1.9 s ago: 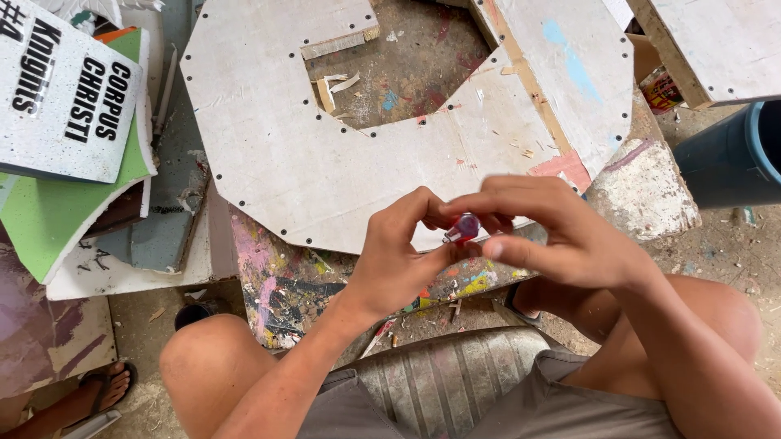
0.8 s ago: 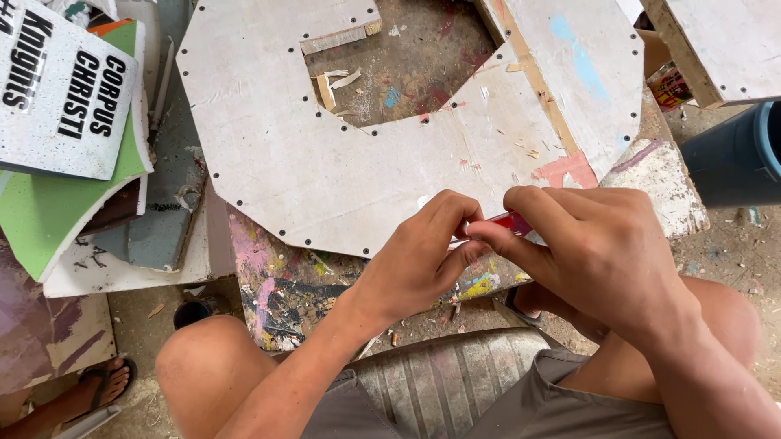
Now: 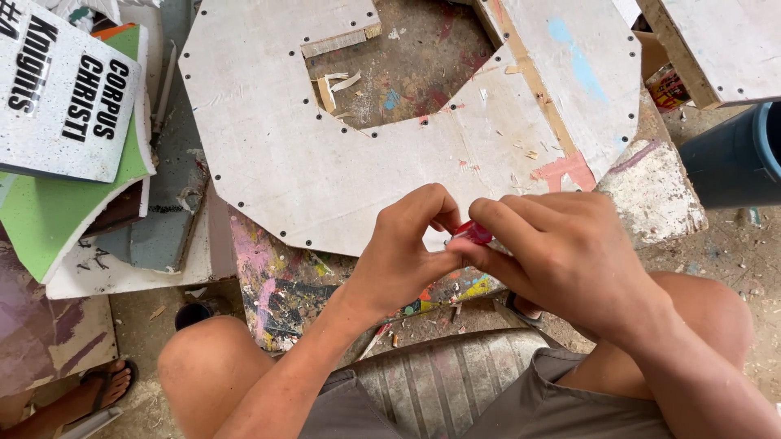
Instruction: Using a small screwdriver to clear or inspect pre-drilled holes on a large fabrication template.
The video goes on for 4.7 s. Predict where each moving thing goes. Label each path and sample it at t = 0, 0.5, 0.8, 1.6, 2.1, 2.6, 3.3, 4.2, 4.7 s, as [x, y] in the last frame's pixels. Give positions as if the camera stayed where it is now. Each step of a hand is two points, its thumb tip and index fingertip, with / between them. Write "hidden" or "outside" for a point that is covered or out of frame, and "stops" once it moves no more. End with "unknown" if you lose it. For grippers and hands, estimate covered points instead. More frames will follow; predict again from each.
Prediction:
small red-handled screwdriver: [473, 233] [474, 244] [472, 238] [474, 224] [463, 240] [464, 229] [467, 217] [400, 200] [403, 207]
left hand: [456, 250]/[448, 234] [464, 253]/[460, 241] [466, 250]/[488, 207] [464, 249]/[483, 218] [467, 256]/[481, 231] [461, 242]/[461, 220] [473, 242]/[463, 212] [405, 229]/[406, 211] [394, 236]/[412, 216]
right hand: [455, 244]/[492, 235] [463, 261]/[454, 203] [467, 248]/[473, 227] [483, 250]/[466, 245] [471, 239]/[457, 227] [456, 247]/[449, 212] [451, 235]/[453, 203] [456, 222]/[427, 174] [439, 220]/[414, 183]

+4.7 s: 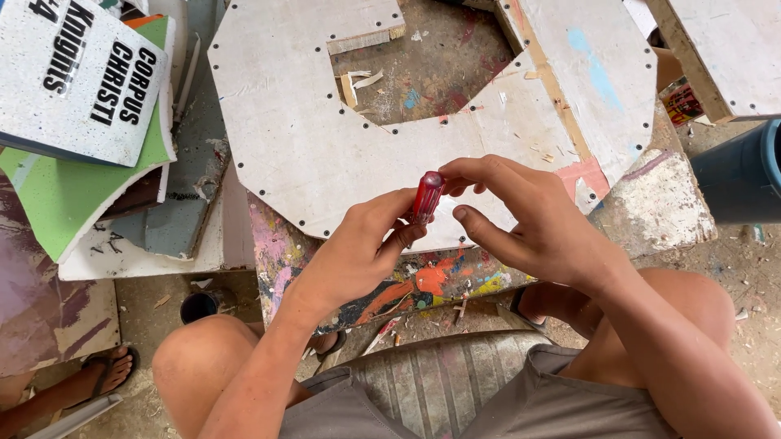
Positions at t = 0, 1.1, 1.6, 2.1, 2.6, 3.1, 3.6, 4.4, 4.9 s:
small red-handled screwdriver: [426, 200] [413, 219] [423, 221] [419, 241] [423, 239] [445, 222] [418, 231] [437, 214] [424, 229]
left hand: [416, 228]/[435, 209] [396, 243]/[417, 241] [412, 245]/[415, 246] [388, 178]/[410, 178] [403, 161]/[426, 177] [395, 162]/[416, 177] [385, 156]/[407, 161] [425, 212]/[445, 211] [414, 237]/[417, 236]
right hand: [464, 211]/[442, 175] [398, 245]/[412, 212] [404, 231]/[394, 221] [421, 243]/[432, 264] [397, 234]/[437, 263] [410, 197]/[419, 249] [413, 200]/[413, 232] [416, 212]/[439, 194] [404, 238]/[422, 224]

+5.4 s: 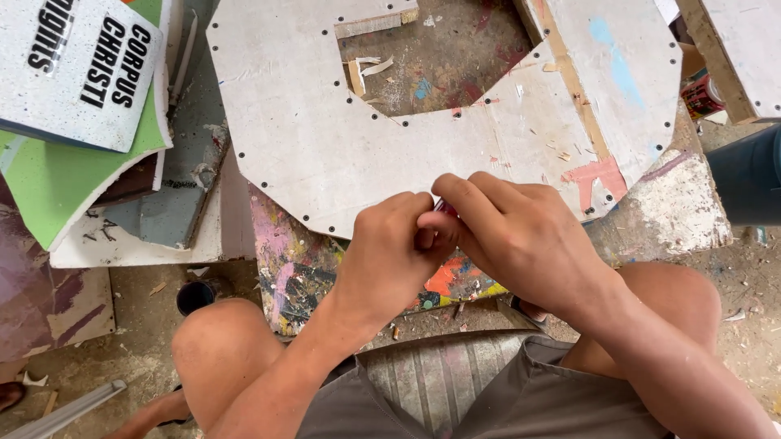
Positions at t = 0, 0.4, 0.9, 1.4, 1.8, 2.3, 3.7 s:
small red-handled screwdriver: [444, 209] [439, 216] [432, 226] [446, 220] [440, 229] [439, 227] [439, 220]
left hand: [443, 228]/[416, 243] [425, 244]/[449, 242] [442, 235]/[409, 231] [430, 244]/[453, 224] [441, 238]/[422, 234] [438, 239]/[420, 234] [423, 238]/[441, 230]
right hand: [432, 216]/[444, 200] [461, 226]/[424, 227] [430, 232]/[445, 225] [471, 242]/[431, 227] [433, 241]/[453, 231] [462, 252]/[436, 249] [433, 226]/[433, 204]

